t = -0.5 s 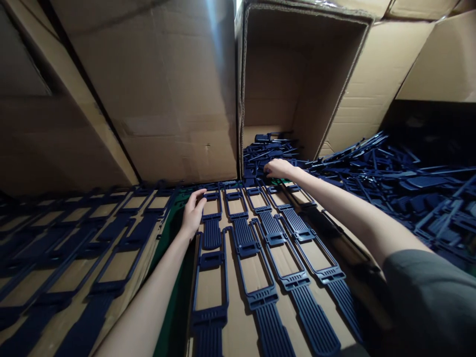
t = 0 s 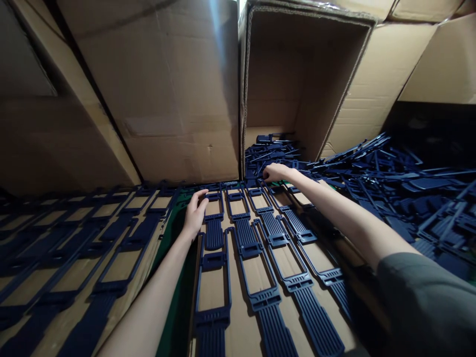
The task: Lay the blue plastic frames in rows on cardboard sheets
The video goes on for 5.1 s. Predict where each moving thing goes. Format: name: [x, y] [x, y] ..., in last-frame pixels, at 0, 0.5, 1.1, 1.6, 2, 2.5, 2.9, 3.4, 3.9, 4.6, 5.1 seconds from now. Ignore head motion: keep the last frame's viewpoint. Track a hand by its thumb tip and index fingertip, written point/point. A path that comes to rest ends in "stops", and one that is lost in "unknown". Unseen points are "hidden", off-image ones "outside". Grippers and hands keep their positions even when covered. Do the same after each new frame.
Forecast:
blue plastic frame with ribbed paddle: hidden hidden [274, 168] [276, 157] [278, 150] [301, 150] [372, 179] [368, 210] [421, 196] [399, 240] [402, 251]
right hand: [264, 184]/[265, 180] [270, 173]/[272, 173] [273, 171]/[274, 170] [275, 157]/[274, 155] [285, 143]/[285, 142] [305, 138]/[298, 136] [356, 163]/[344, 154] [351, 184]/[331, 174] [409, 161]/[383, 164] [361, 219]/[365, 218] [355, 229]/[350, 221]

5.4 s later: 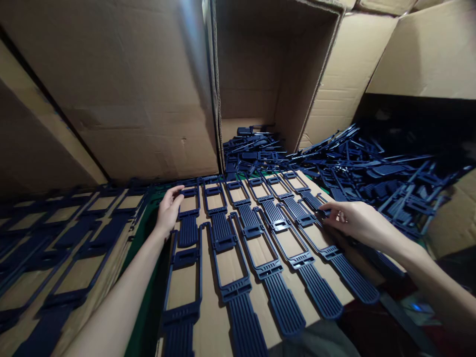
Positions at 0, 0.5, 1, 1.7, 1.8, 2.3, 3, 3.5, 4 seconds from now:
blue plastic frame with ribbed paddle: [355, 237] [354, 238] [353, 237] [354, 234] [345, 236] stops
left hand: [184, 195]/[184, 188] [184, 195]/[184, 188] [184, 195]/[185, 187] [184, 195]/[184, 188] [183, 195]/[185, 188] [178, 191]/[181, 188] [180, 186]/[169, 174] [296, 208]/[298, 190] [297, 216]/[298, 201]
right hand: [326, 219]/[321, 211] [324, 220]/[318, 213] [322, 217]/[317, 210] [329, 206]/[325, 195] [334, 204]/[331, 197] [339, 204]/[331, 199] [334, 196]/[325, 194] [264, 159]/[263, 159] [257, 166]/[257, 165]

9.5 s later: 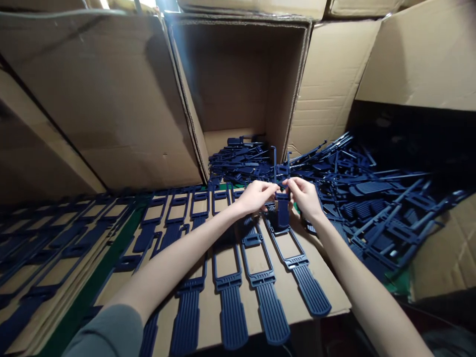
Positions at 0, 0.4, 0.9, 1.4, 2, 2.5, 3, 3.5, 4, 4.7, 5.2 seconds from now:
blue plastic frame with ribbed paddle: [283, 197] [294, 200] [290, 203] [288, 203] [285, 205] stops
left hand: [278, 188]/[282, 195] [282, 224]/[282, 206] [279, 226]/[280, 209] [281, 224]/[277, 203] [280, 224]/[273, 201] [282, 224]/[275, 200] [272, 213]/[265, 196] [284, 226]/[280, 201] [283, 231]/[282, 206] unknown
right hand: [288, 180]/[283, 184] [297, 186]/[292, 191] [294, 189]/[290, 193] [291, 192]/[291, 190] [289, 194]/[288, 193] [289, 193]/[289, 192] [289, 192]/[289, 192] [287, 194]/[286, 191] [302, 186]/[302, 183] [314, 193]/[303, 184] [295, 191]/[293, 186]

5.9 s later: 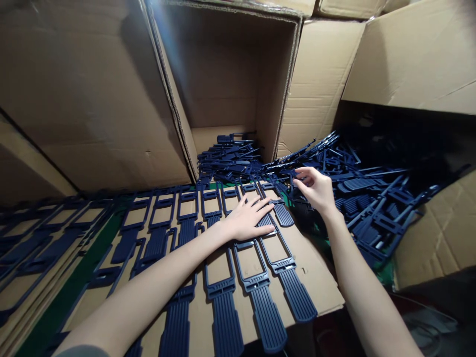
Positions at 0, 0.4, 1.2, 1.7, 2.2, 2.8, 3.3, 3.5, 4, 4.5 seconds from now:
blue plastic frame with ribbed paddle: [309, 210] [332, 222] [327, 257] [322, 254] [310, 259] [307, 261] stops
right hand: [295, 181]/[295, 174] [308, 172]/[306, 167] [295, 200]/[288, 202] [286, 201]/[283, 204] [286, 208]/[287, 203] [285, 210]/[283, 202] [289, 221]/[279, 196] [290, 226]/[278, 199] [284, 216]/[278, 199] [283, 213]/[274, 201]

